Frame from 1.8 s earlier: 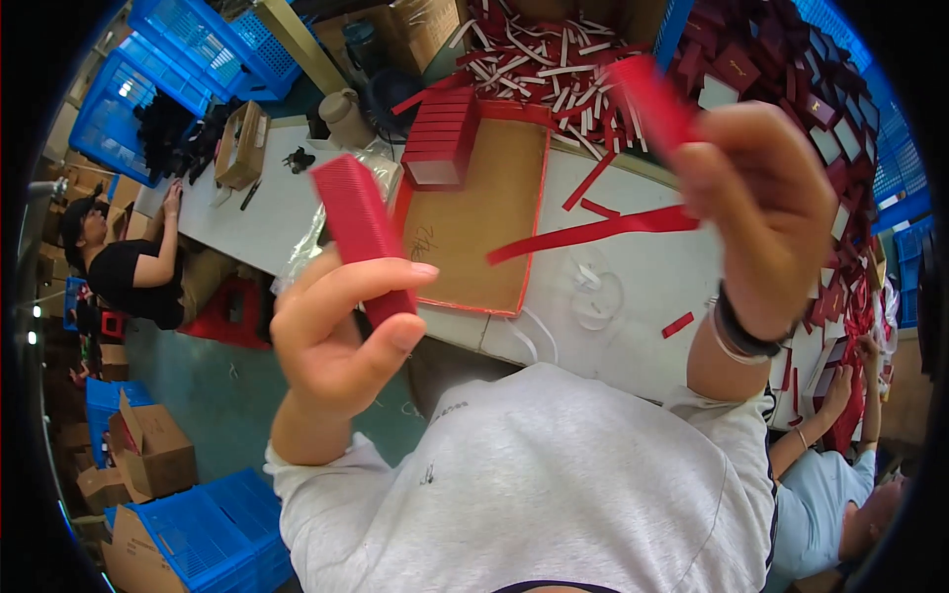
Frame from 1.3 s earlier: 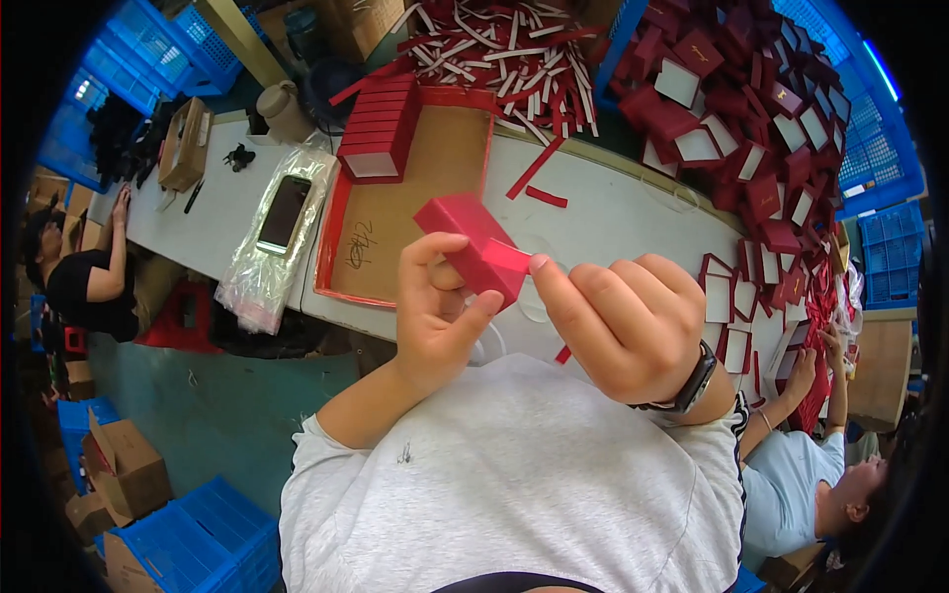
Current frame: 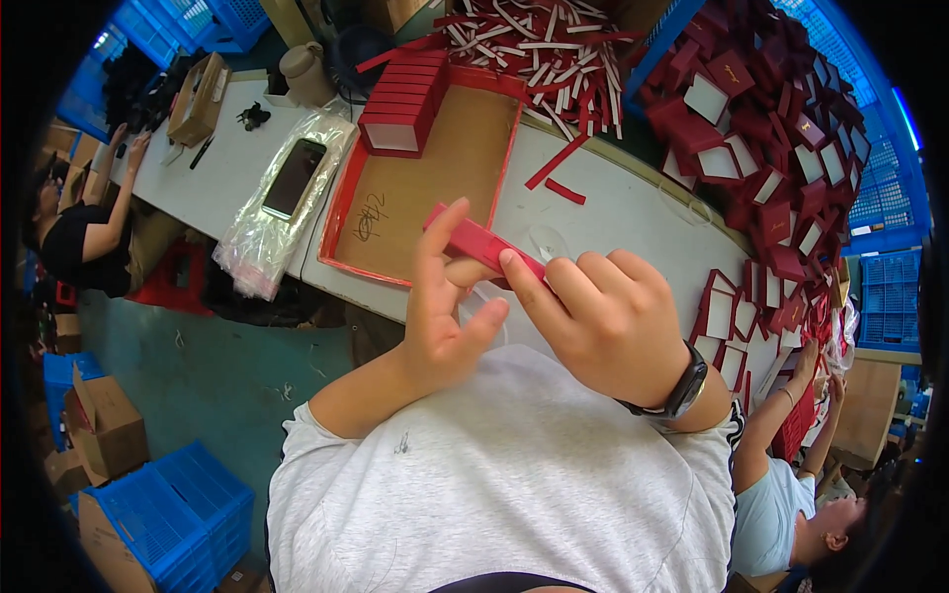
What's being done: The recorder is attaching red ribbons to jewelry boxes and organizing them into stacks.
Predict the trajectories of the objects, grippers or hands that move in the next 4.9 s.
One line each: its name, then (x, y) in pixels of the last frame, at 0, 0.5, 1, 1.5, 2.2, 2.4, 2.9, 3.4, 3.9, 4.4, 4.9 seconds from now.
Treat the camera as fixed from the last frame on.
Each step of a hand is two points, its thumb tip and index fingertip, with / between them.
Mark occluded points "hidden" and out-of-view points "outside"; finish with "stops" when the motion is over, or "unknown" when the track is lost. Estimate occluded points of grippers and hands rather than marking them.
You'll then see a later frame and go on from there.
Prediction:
red jewelry box lid: (482, 246) (402, 215) (421, 254) (363, 227) (303, 198) (312, 195) (355, 194) (424, 207) (371, 240) (386, 234) (437, 256)
red ribbon strip: (497, 252) (489, 265) (501, 311) (447, 284) (447, 246) (457, 233) (475, 224) (497, 219) (504, 265) (535, 254) (545, 241)
left hand: (510, 295)/(461, 204) (404, 229)/(338, 190) (438, 278)/(363, 232) (399, 286)/(294, 256) (302, 253)/(230, 234) (301, 242)/(249, 221) (329, 256)/(290, 223) (350, 245)/(340, 208) (301, 245)/(332, 212) (326, 236)/(356, 214) (381, 245)/(414, 231)
right hand: (554, 299)/(532, 261) (523, 340)/(530, 266) (504, 296)/(490, 289) (504, 307)/(516, 294) (558, 263)/(560, 250) (594, 246)/(600, 241) (592, 207)/(595, 211) (584, 200)/(585, 203) (595, 222)/(600, 218) (637, 214)/(639, 212) (621, 166)/(623, 167)

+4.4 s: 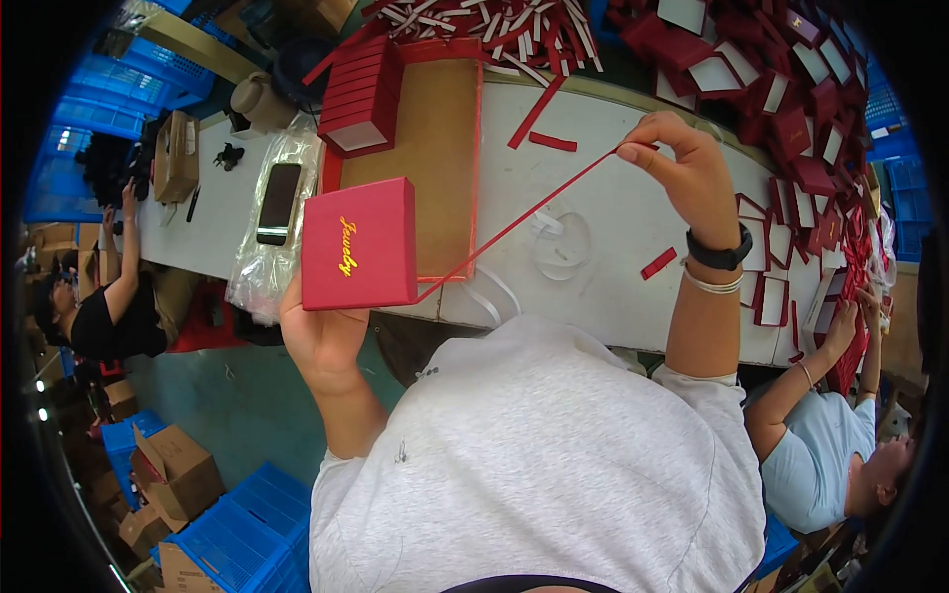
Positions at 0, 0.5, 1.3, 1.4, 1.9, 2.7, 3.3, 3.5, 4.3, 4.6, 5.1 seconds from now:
red jewelry box lid: (359, 245) (416, 252) (428, 253) (430, 254) (431, 254) (458, 292) (462, 309) (462, 309) (473, 338) (452, 339) (471, 335)
red ribbon strip: (512, 227) (524, 208) (494, 194) (494, 194) (490, 199) (502, 230) (479, 252) (478, 255) (495, 299) (450, 289) (469, 314)
left hand: (302, 264)/(321, 235) (358, 256)/(385, 234) (381, 261)/(401, 243) (384, 263)/(403, 246) (389, 262)/(409, 246) (408, 256)/(440, 240) (454, 288)/(458, 252) (448, 286)/(457, 257) (436, 264)/(472, 278) (441, 235)/(474, 243) (460, 240)/(480, 246)
right hand: (622, 153)/(626, 150) (590, 103)/(595, 102) (521, 110)/(528, 111) (520, 114)/(526, 115) (511, 118)/(521, 117) (469, 171)/(475, 160) (446, 199)/(452, 186) (442, 206)/(445, 194) (458, 252)/(459, 241) (488, 290)/(485, 276) (564, 338)/(537, 283)

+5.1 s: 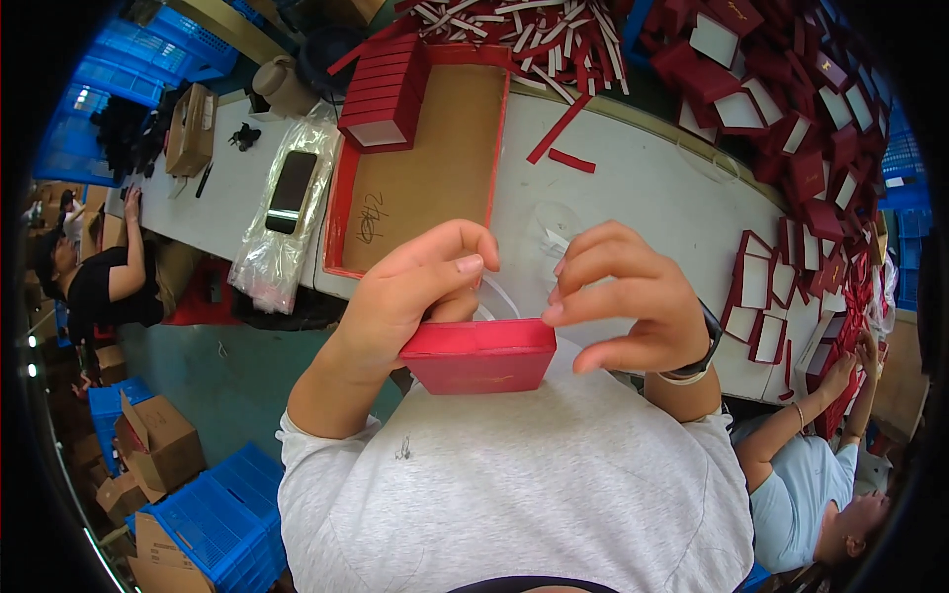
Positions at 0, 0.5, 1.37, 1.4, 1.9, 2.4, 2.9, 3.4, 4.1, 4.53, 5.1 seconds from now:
red jewelry box lid: (477, 356) (477, 325) (482, 275) (481, 275) (480, 274) (520, 228) (480, 251) (432, 264) (377, 273) (367, 304) (372, 144)
red ribbon strip: (477, 335) (464, 337) (484, 298) (484, 298) (484, 298) hidden hidden hidden hidden hidden hidden
left hand: (476, 262)/(495, 269) (427, 254)/(451, 251) (470, 291)/(464, 260) (468, 289)/(465, 263) (476, 300)/(469, 276) (492, 334)/(456, 220) (454, 289)/(430, 215) (452, 318)/(402, 237) (338, 271)/(346, 247) (368, 279)/(397, 260) (418, 304)/(444, 295)
right hand: (567, 368)/(549, 315) (539, 356)/(492, 340) (538, 318)/(502, 307) (537, 316)/(498, 305) (543, 296)/(506, 288) (595, 243)/(584, 186) (557, 243)/(532, 217) (489, 275)/(492, 225) (424, 290)/(378, 245) (390, 255)/(364, 245) (403, 142)/(407, 121)

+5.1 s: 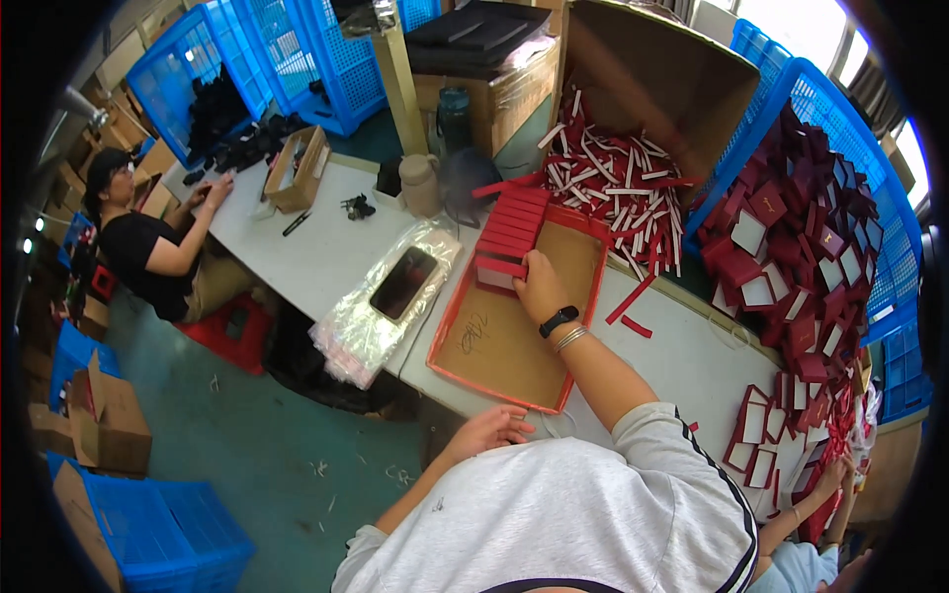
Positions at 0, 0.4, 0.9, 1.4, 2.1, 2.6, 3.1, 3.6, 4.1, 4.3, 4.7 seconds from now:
red jewelry box lid: hidden hidden hidden hidden hidden (653, 373) (608, 415) (550, 392) (602, 349) (597, 352) (587, 357)
red ribbon strip: hidden hidden hidden hidden hidden hidden hidden (634, 259) (618, 336) (616, 341) (613, 346)
left hand: (505, 414)/(524, 412) (504, 416)/(518, 413) (479, 398)/(486, 389) (508, 417)/(514, 407) (534, 422)/(537, 415) (598, 389)/(601, 372) (587, 420)/(597, 410) (550, 410)/(541, 374) (607, 388)/(606, 383) (601, 385)/(601, 385) (597, 384)/(596, 382)
right hand: (519, 278)/(528, 263) (510, 282)/(534, 263) (568, 323)/(572, 321) (586, 338)/(590, 336) (744, 301)/(748, 295) (692, 366)/(679, 362) (640, 350)/(638, 343) (637, 277)/(642, 278) (627, 365)/(625, 361) (619, 369)/(612, 364) (616, 367)/(610, 369)

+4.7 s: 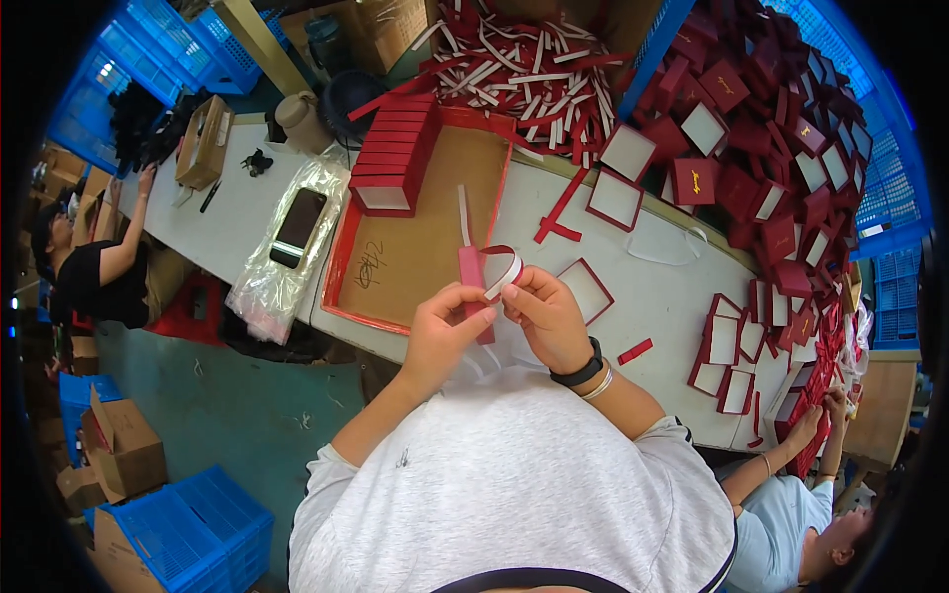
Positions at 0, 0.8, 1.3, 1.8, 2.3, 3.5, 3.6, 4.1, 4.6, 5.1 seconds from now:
red jewelry box lid: (473, 279) (447, 270) (429, 275) (419, 280) (352, 268) (208, 214) (193, 228) (181, 199) (254, 288) (422, 263)
red ribbon strip: (504, 261) (487, 262) (459, 259) (456, 263) (427, 276) (346, 325) (294, 291) (262, 315) (374, 439) (416, 352)
left hand: (489, 310)/(490, 307) (475, 309)/(473, 300) (467, 315)/(462, 310) (460, 329)/(457, 319) (392, 310)/(387, 304) (187, 261)/(183, 248) (180, 253)/(179, 241) (231, 317)/(228, 297) (350, 424)/(312, 409) (390, 334)/(394, 260)
right hand: (508, 288)/(503, 291) (497, 292)/(492, 298) (489, 305)/(498, 308) (481, 331)/(473, 318) (578, 293)/(580, 283) (617, 481)/(612, 485) (707, 473)/(702, 476) (596, 440)/(582, 438) (413, 442)/(409, 431) (438, 367)/(445, 358)

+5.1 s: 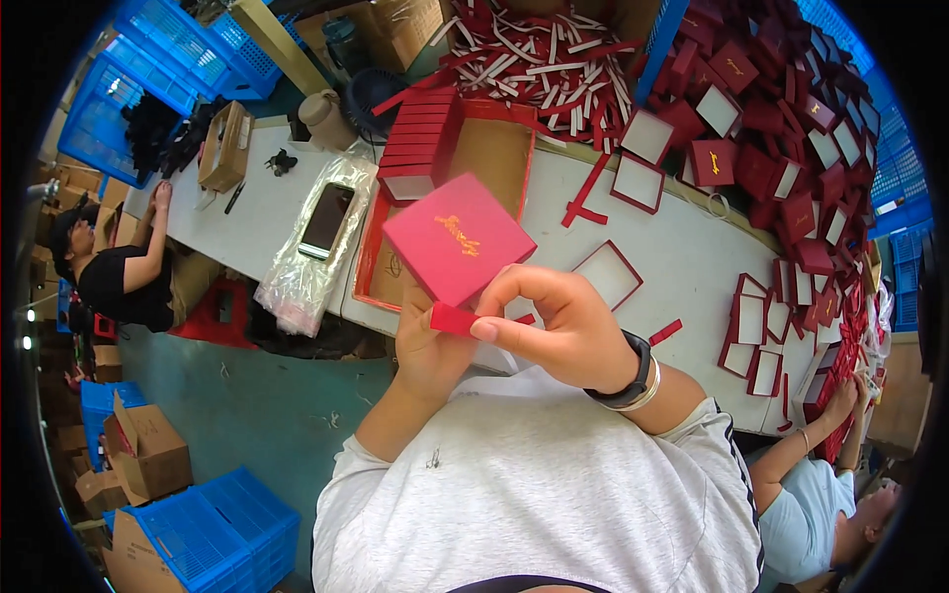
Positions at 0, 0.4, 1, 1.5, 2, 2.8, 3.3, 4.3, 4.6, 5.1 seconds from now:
red jewelry box lid: (458, 239) (426, 266) (418, 269) (399, 277) (353, 278) (426, 284) (445, 277) (440, 281) (451, 292) (452, 281)
red ribbon strip: (457, 320) (453, 323) (453, 315) (467, 315) (459, 285) (473, 293) (469, 287) (465, 290) (464, 306) (480, 318)
left hand: (429, 308)/(430, 239) (402, 322)/(414, 267) (404, 324)/(412, 273) (438, 329)/(414, 290) (354, 317)/(337, 286) (378, 316)/(389, 274) (378, 296)/(402, 264) (378, 296)/(400, 273) (375, 300)/(398, 276) (366, 297)/(407, 266)
right hand: (480, 334)/(486, 326) (473, 333)/(486, 325) (477, 324)/(494, 321) (473, 329)/(490, 320) (523, 274)/(534, 268) (501, 263)/(508, 264) (516, 268)/(524, 267) (511, 267)/(516, 269) (517, 282)/(515, 287) (519, 313)/(519, 308)

